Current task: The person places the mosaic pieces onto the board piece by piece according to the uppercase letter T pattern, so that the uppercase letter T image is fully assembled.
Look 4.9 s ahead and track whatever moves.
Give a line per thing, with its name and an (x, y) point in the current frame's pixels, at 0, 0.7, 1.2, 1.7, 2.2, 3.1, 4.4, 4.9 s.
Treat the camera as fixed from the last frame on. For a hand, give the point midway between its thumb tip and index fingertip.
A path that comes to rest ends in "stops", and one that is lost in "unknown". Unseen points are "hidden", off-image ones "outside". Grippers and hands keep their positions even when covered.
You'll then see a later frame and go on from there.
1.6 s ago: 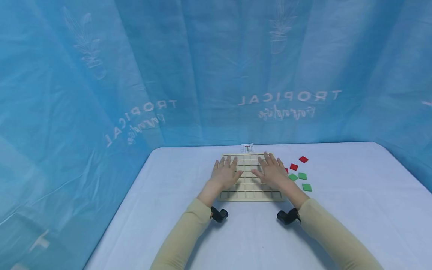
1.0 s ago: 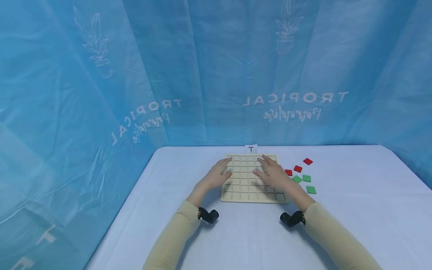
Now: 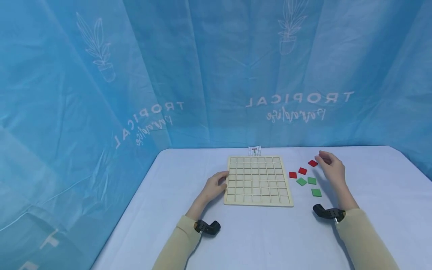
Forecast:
red square mosaic tile: (313, 163) (312, 163) (312, 162) (297, 150) (263, 150) (246, 162) stops
right hand: (313, 153) (310, 163) (311, 162) (296, 149) (262, 149) (244, 160) (244, 163) (249, 154)

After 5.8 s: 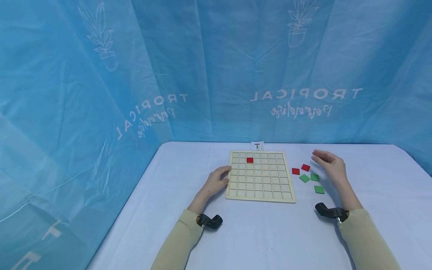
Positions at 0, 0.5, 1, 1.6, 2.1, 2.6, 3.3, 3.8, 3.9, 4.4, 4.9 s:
red square mosaic tile: (306, 167) (306, 167) (305, 167) (306, 156) (282, 146) (260, 149) (257, 156) (257, 160) stops
right hand: (308, 153) (305, 161) (302, 165) (303, 154) (278, 145) (258, 148) (254, 155) (253, 158) (253, 158) (255, 151) (282, 146)

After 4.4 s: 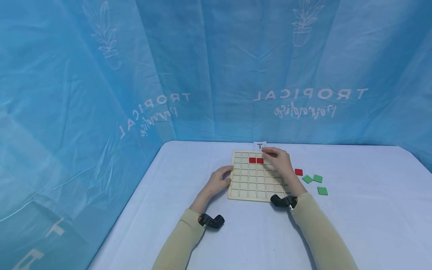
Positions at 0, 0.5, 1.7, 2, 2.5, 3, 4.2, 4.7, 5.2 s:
red square mosaic tile: (298, 172) (298, 172) (298, 172) (299, 171) (298, 172) (300, 159) (267, 156) (267, 160) (267, 161)
right hand: (258, 151) (285, 146) (295, 170) (295, 169) (294, 169) (297, 157) (264, 154) (263, 158) (263, 158)

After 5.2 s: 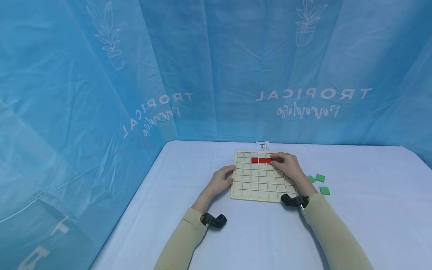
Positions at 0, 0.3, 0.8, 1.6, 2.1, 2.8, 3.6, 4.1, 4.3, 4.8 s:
green square mosaic tile: (320, 178) (320, 178) (320, 178) (320, 178) (319, 178) (320, 175) (306, 150) (269, 147) (264, 149) (263, 151)
right hand: (265, 158) (267, 151) (305, 150) (318, 170) (315, 174) (317, 173) (304, 149) (267, 146) (263, 148) (261, 150)

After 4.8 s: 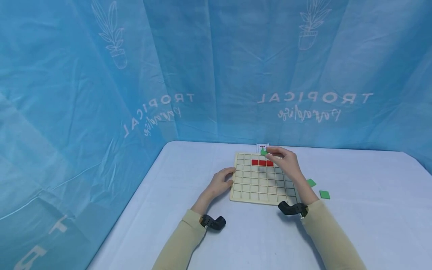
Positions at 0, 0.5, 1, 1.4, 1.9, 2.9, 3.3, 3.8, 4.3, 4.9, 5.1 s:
green square mosaic tile: (264, 153) (262, 160) (263, 168) stops
right hand: (262, 152) (260, 158) (259, 166) (259, 167) (259, 167) (293, 149) (318, 169) (322, 187) (319, 191) stops

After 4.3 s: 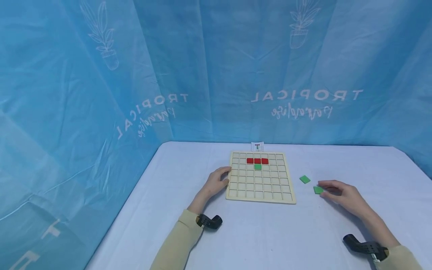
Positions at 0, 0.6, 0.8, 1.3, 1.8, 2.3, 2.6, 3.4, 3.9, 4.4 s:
green square mosaic tile: (318, 190) (317, 190) (318, 189) (307, 161) (278, 158) (262, 160) (260, 163) (258, 172) stops
right hand: (313, 187) (311, 188) (313, 185) (303, 160) (274, 156) (258, 158) (255, 161) (253, 170) (252, 171) (266, 155)

